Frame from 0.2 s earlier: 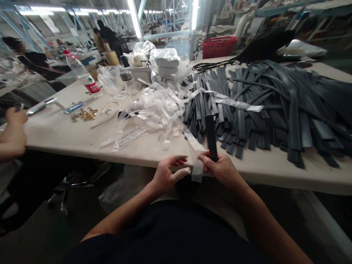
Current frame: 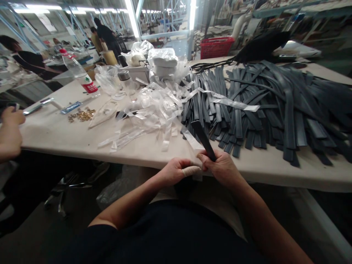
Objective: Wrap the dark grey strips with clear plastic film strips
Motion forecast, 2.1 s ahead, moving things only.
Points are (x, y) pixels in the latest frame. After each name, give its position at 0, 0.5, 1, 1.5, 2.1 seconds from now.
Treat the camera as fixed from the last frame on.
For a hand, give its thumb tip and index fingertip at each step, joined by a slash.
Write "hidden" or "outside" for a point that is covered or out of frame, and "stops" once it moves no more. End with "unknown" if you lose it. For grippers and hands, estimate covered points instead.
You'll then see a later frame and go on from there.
dark grey strip: (204, 142) (228, 168) (232, 169) (237, 181) (222, 187)
clear plastic film strip: (194, 145) (196, 143) (205, 151) (202, 147) (206, 149)
left hand: (201, 169)/(201, 173) (204, 152)/(201, 157) (218, 164)/(221, 166) (217, 158)/(212, 163) (224, 164)/(219, 166)
right hand: (198, 155)/(197, 158) (222, 178)/(213, 192) (217, 174)/(216, 184) (226, 189)/(216, 200) (216, 195)/(211, 214)

